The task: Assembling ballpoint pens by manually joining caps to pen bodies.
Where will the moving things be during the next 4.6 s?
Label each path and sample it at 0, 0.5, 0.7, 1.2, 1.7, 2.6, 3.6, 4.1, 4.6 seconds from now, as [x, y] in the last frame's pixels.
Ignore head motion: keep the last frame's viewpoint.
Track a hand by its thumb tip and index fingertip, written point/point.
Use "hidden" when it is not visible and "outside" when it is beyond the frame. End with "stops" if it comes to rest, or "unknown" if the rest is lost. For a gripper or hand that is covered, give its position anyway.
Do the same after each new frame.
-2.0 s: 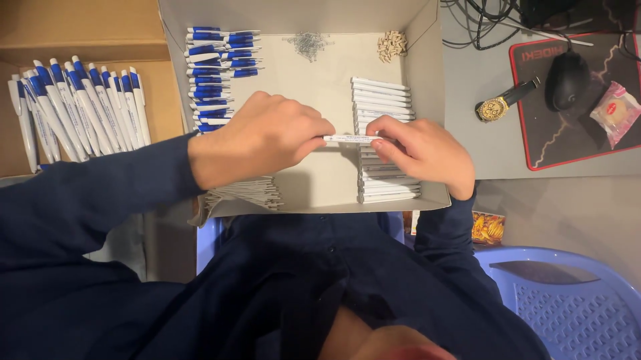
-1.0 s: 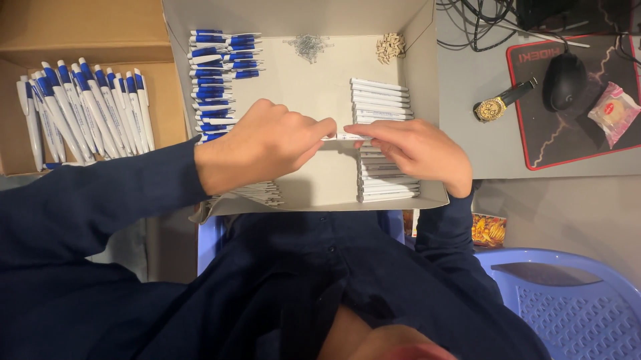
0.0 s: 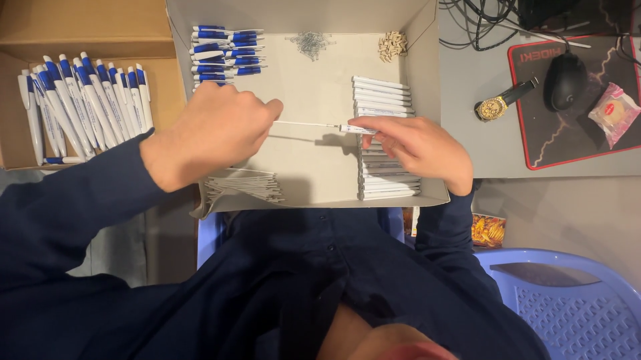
white pen barrel: [369, 130] [371, 127] [377, 121] [384, 141] [384, 141] [382, 143] [379, 149] stops
thin white ink refill: [301, 123] [296, 120] [301, 116] [328, 139] [290, 161] hidden hidden hidden hidden
small metal spring: [330, 125] [330, 122] [337, 115] [357, 141] hidden hidden hidden hidden hidden
left hand: [256, 118]/[265, 116] [251, 112]/[252, 115] [255, 111]/[254, 117] [279, 135]/[290, 135] [255, 140]/[261, 146] [213, 164]/[215, 171] [349, 163]/[339, 153] [333, 138]/[327, 147] [283, 45]/[268, 49]
right hand: [388, 133]/[354, 123] [387, 131]/[360, 121] [390, 127]/[367, 114] [373, 146]/[370, 137] [376, 144]/[369, 144] [374, 146]/[367, 148] [372, 150]/[372, 151] [372, 151]/[365, 147] [374, 149]/[361, 148]

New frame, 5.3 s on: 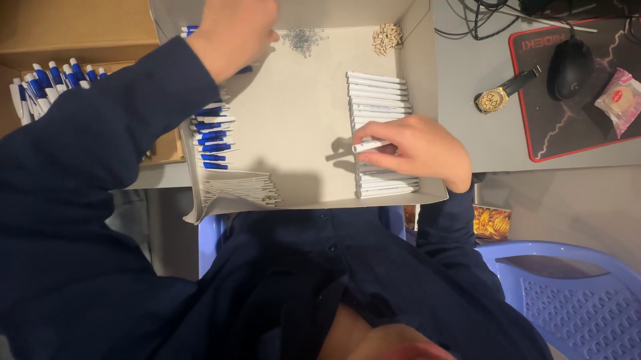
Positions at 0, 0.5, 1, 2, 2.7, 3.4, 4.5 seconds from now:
white pen barrel: [371, 145] [366, 141] [361, 157] hidden hidden hidden hidden
white ballpoint pen body: [140, 117] [140, 117] [140, 117] [140, 117] [150, 121] [156, 122] [137, 104]
blue pen cap with white clip: [130, 82] [130, 82] [130, 82] [130, 82] [143, 83] [136, 84] [108, 51]
left hand: [269, 34]/[252, 32] [227, 32]/[215, 43] [116, 76]/[103, 82] [151, 110]/[132, 117] [161, 113]/[140, 122] [160, 106]/[144, 122] [138, 96]/[140, 106]
right hand: [364, 154]/[358, 146] [368, 141]/[362, 138] [368, 159]/[363, 155] [375, 171]/[379, 164] [375, 145]/[385, 145] [379, 174]/[382, 169] [372, 176]/[371, 167]

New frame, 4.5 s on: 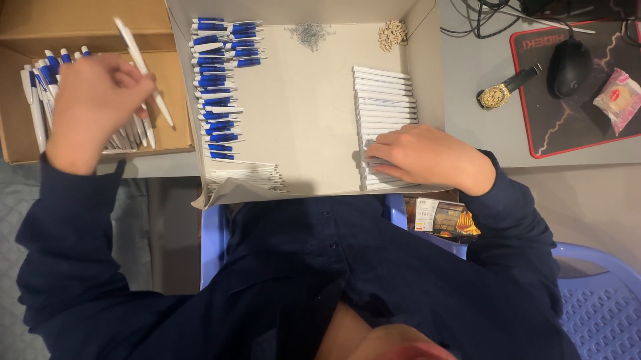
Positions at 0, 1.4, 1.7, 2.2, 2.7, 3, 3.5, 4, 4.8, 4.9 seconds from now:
white ballpoint pen body: [151, 87] [347, 143] [348, 138] [341, 141] [340, 139] [341, 141] [341, 142] [342, 141] stops
blue pen cap with white clip: [125, 33] [303, 131] [302, 135] [295, 141] [295, 139] [296, 141] [297, 143] [298, 143] [302, 145] [303, 146]
left hand: [150, 83]/[151, 94] [333, 151]/[344, 143] [328, 150]/[337, 137] [289, 150]/[298, 142] [283, 149]/[295, 132] [283, 149]/[293, 138] [288, 149]/[296, 143] [289, 148]/[295, 146] [291, 147]/[292, 155] [292, 147]/[292, 156]
right hand: [378, 167]/[377, 159] [362, 163]/[366, 155] [366, 149]/[382, 159] [369, 143]/[374, 152] [368, 141]/[379, 156] [368, 140]/[384, 158] [370, 140]/[381, 157] [369, 140]/[370, 152] [372, 140]/[363, 136] [372, 141]/[365, 135]

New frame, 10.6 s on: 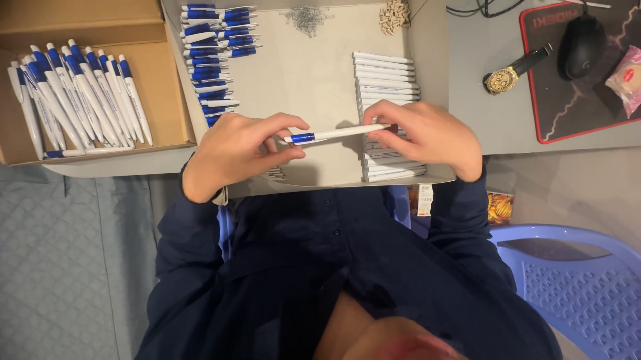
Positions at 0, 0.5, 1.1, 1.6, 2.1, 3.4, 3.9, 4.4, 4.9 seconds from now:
left hand: [298, 151]/[302, 131] [294, 146]/[299, 133] [293, 146]/[302, 135] [293, 140]/[300, 143] [295, 147]/[305, 123] [295, 143]/[304, 125] [290, 134]/[299, 126] [292, 124]/[290, 142] [288, 122]/[282, 149]

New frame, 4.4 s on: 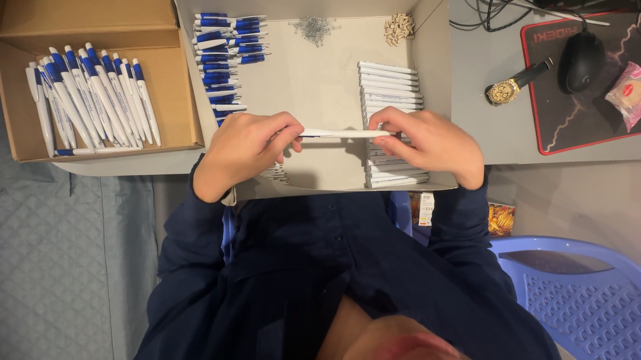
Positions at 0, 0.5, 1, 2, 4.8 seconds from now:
blue pen cap with white clip: [311, 133] [307, 136] [310, 127] [287, 110] [267, 12]
left hand: [299, 128]/[296, 146] [295, 126]/[288, 153] [297, 125]/[299, 136] [283, 118]/[288, 113] [256, 22]/[250, 24]

